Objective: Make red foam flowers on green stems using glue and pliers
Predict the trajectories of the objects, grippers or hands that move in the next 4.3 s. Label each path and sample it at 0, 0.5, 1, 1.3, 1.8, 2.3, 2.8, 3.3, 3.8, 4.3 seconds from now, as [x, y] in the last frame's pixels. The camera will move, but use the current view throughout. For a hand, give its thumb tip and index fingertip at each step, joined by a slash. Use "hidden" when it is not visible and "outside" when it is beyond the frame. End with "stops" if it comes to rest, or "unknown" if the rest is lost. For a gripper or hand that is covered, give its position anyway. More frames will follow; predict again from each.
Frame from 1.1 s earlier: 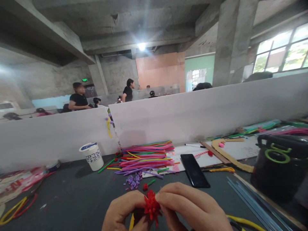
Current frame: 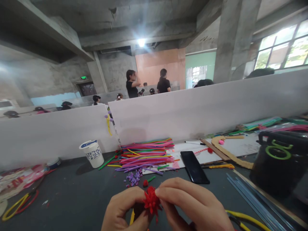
red foam flower on long green stem: hidden hidden [151, 200] [151, 197] [149, 189] [150, 190] [140, 184] [110, 198] outside [119, 219]
yellow hot glue gun: [132, 218] [132, 218] [132, 218] [132, 218] [132, 218] [132, 218] [132, 218] [132, 218] outside outside

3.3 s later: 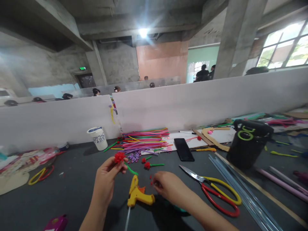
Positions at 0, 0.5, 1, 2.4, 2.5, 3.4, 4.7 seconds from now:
red foam flower on long green stem: [120, 158] [114, 176] [126, 171] [135, 187] [135, 189] [136, 187] [137, 186]
yellow hot glue gun: [137, 194] [125, 197] [135, 205] stops
teal-handled needle-nose pliers: [179, 208] [179, 208] [164, 201] [168, 195] [168, 195] [164, 201] [164, 198]
left hand: [127, 160]/[125, 160] [120, 180]/[119, 176] [133, 176]/[132, 174] [140, 189]/[137, 181] [138, 190]/[136, 178] [138, 190]/[137, 177] [138, 187]/[138, 178]
right hand: [149, 187]/[150, 179] [134, 215]/[134, 201] [163, 205]/[162, 193] [168, 201]/[160, 195] [168, 201]/[161, 197] [169, 202]/[160, 195] [168, 200]/[162, 191]

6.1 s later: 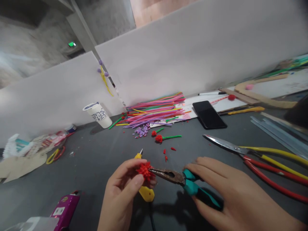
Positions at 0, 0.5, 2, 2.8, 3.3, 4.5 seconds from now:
red foam flower on long green stem: [145, 171] [144, 176] [145, 174] [145, 175] [145, 175] [148, 178]
left hand: [144, 171]/[145, 163] [143, 170]/[143, 168] [145, 168]/[142, 167] [142, 168]/[141, 168] [145, 170]/[142, 167] [149, 170]/[148, 171]
right hand: [198, 186]/[185, 182] [205, 187]/[188, 184] [204, 184]/[186, 179] [201, 180]/[184, 165] [203, 184]/[185, 169] [201, 187]/[184, 164]

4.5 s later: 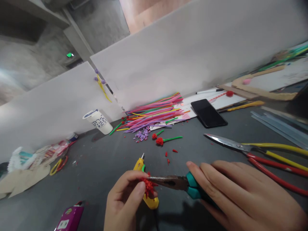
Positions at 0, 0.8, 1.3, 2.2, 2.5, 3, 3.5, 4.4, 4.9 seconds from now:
red foam flower on long green stem: [148, 185] [144, 179] [145, 179] [145, 178] [138, 187] [138, 180] [144, 176] [146, 173] [144, 172]
teal-handled needle-nose pliers: [190, 184] [190, 183] [193, 181] [192, 181] [195, 185] [199, 183] [200, 183] [202, 183] [202, 186]
left hand: [149, 177]/[149, 178] [151, 187]/[143, 171] [148, 183]/[143, 166] [147, 180]/[143, 167] [134, 172]/[140, 173] [152, 189]/[145, 160] [144, 185]/[147, 161] [146, 180]/[147, 159] [143, 177]/[147, 161]
right hand: [204, 191]/[184, 168] [204, 186]/[184, 169] [206, 184]/[184, 167] [203, 182]/[187, 167] [209, 185]/[186, 174] [214, 189]/[187, 176] unknown

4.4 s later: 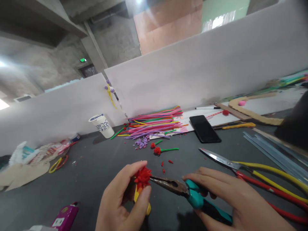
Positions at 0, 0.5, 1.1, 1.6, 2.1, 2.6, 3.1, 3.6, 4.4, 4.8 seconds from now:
teal-handled needle-nose pliers: [190, 191] [189, 194] [187, 192] [185, 192] [183, 193] [182, 193] [183, 190] [183, 191] [181, 196] [180, 200]
left hand: [142, 183]/[145, 165] [140, 181]/[144, 167] [142, 182]/[145, 168] [142, 182]/[146, 169] [142, 174]/[145, 171] [146, 171]/[146, 166] [148, 170]/[147, 167] [146, 173]/[145, 168] [146, 169]/[144, 164] [148, 169]/[146, 165]
right hand: [206, 200]/[182, 187] [204, 204]/[186, 198] [201, 200]/[183, 193] [196, 200]/[189, 203] [197, 200]/[188, 203] [194, 202]/[186, 207] [196, 198]/[186, 199] [194, 201]/[189, 205] [189, 209]/[182, 213] [189, 214]/[184, 218]

